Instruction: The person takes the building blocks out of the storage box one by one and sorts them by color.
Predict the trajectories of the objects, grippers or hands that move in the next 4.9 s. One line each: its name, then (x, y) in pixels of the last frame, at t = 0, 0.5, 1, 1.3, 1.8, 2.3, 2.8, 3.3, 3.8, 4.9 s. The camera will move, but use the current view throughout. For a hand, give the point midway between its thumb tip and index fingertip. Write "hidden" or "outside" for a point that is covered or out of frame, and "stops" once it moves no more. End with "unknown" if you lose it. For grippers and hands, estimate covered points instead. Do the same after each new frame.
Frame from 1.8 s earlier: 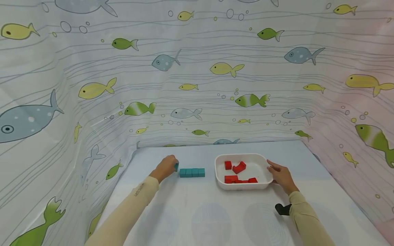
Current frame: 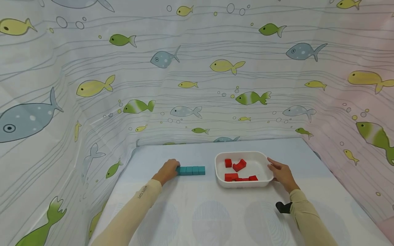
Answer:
red cube block: (228, 180) (228, 180) (228, 180) (228, 180) (230, 178) (229, 175) (226, 167) (212, 166) (203, 176) (200, 185)
left hand: (174, 171) (194, 162) (220, 166) (227, 173) (228, 180) (228, 180) (226, 171) (212, 168) (202, 177) (199, 186)

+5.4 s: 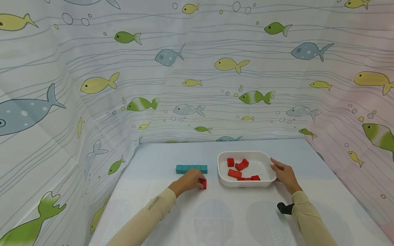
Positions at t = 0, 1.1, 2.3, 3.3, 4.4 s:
red cube block: (231, 162) (231, 162) (233, 163) (228, 156) (209, 162)
left hand: (201, 186) (229, 165) (229, 165) (225, 157) (206, 163)

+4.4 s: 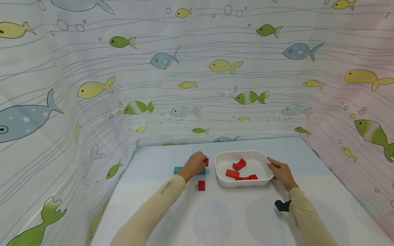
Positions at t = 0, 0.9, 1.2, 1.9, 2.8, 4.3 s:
red cube block: (206, 162) (193, 176) (192, 182) (195, 185) stops
left hand: (203, 164) (190, 178) (189, 182) (192, 186) (193, 186) (234, 170)

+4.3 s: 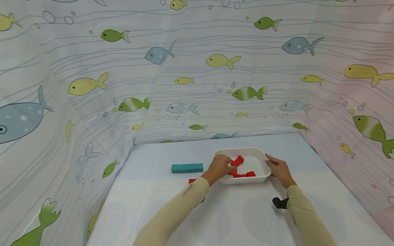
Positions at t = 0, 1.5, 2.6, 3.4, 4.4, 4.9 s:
red rectangular block: (232, 172) (231, 171) (219, 158) (192, 167) (185, 183) (186, 186)
left hand: (231, 168) (228, 172) (218, 159) (190, 168) (184, 185) (186, 186)

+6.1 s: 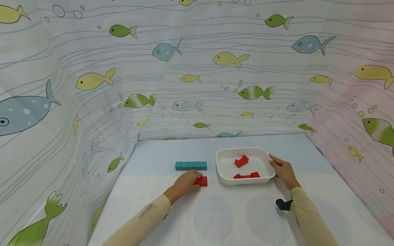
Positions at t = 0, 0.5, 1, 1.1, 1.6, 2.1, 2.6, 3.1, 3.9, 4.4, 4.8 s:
red arch block: (241, 161) (241, 161) (241, 161) (241, 161) (241, 161) (241, 161) (243, 161) (243, 161) (239, 157) (226, 159) (210, 164)
left hand: (198, 183) (200, 182) (200, 182) (202, 181) (224, 171) (238, 165) (240, 165) (239, 163) (235, 156) (222, 158) (206, 164)

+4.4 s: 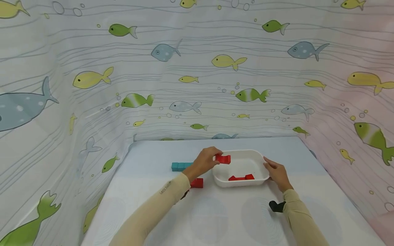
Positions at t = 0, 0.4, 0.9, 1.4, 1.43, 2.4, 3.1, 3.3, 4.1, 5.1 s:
red arch block: (223, 159) (208, 164) (181, 173) (175, 182) (175, 182) (176, 184) (173, 183) stops
red triangular block: (233, 178) (233, 178) (233, 178) (233, 178) (233, 178) (233, 178) (233, 178) (233, 178) (234, 178) (220, 165)
left hand: (219, 159) (203, 165) (176, 175) (169, 181) (169, 182) (173, 184) (207, 168) (218, 170) (232, 180) (218, 166)

